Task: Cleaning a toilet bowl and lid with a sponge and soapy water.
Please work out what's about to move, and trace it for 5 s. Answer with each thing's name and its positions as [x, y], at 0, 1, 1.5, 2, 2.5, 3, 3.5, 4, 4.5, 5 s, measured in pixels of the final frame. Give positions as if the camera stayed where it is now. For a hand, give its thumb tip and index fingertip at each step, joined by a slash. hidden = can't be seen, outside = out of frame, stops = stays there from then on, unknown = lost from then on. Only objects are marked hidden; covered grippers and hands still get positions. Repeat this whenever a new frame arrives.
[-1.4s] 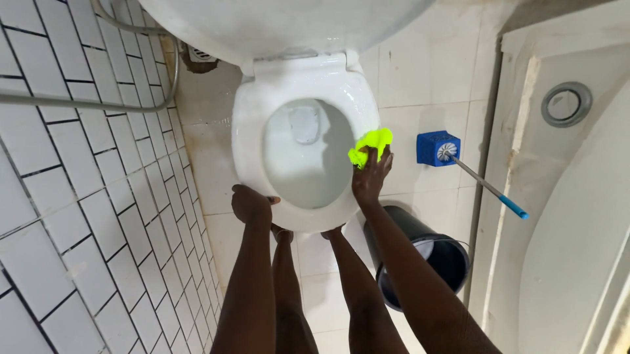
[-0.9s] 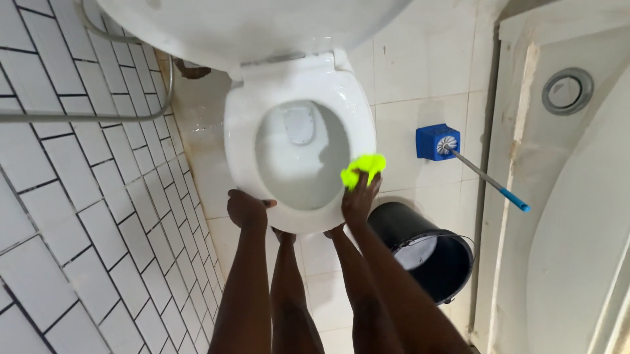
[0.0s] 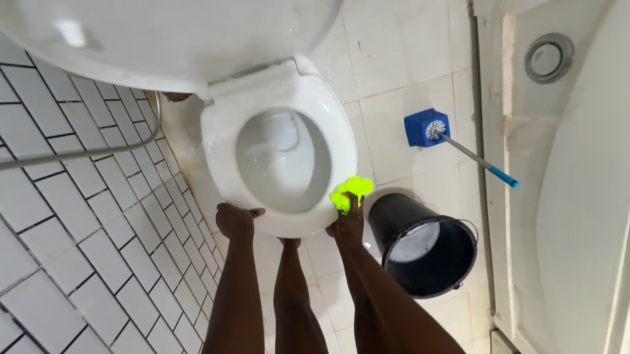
neon yellow-green cleaning cloth: [350, 192] [362, 180] [366, 158] [330, 117] [335, 129] [324, 82] [316, 89] [314, 85] [319, 92] [314, 95]
left hand: [264, 212]/[232, 215] [264, 216]/[234, 220] [264, 215]/[234, 218] [265, 214]/[235, 218] [265, 212]/[234, 214] [258, 209]/[233, 211] [255, 207]/[233, 208] [244, 203]/[233, 205] [237, 206]/[230, 209] [246, 203]/[234, 207]
right hand: [334, 209]/[340, 195] [357, 176]/[362, 171] [359, 166]/[365, 163] [324, 139]/[327, 119] [324, 143]/[332, 124] [323, 76]/[339, 64] [320, 80]/[315, 69] [320, 86]/[310, 71] [329, 88]/[321, 73] [317, 82]/[318, 73]

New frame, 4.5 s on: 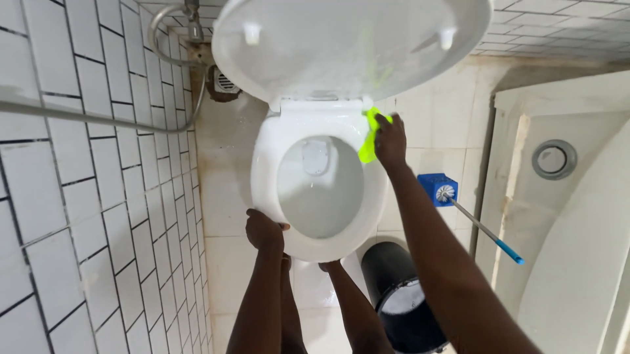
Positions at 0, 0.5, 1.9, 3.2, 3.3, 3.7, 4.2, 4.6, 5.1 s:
neon yellow-green cleaning cloth: [372, 135] [373, 137] [375, 135] [375, 136] [371, 139] [374, 137] [386, 143] [375, 141] [373, 145]
left hand: [268, 216]/[259, 217] [273, 216]/[262, 217] [287, 228]/[261, 223] [283, 229]/[257, 223] [283, 228]/[257, 223] [284, 228]/[258, 222] [284, 227]/[260, 221] [285, 231]/[258, 223] [287, 232]/[261, 225]
right hand: [382, 134]/[378, 120] [379, 127]/[381, 120] [374, 123]/[376, 117] [375, 125]/[370, 118] [375, 127]/[370, 119] [380, 130]/[373, 122] [389, 136]/[383, 128] [386, 135]/[378, 124] [381, 137]/[382, 126]

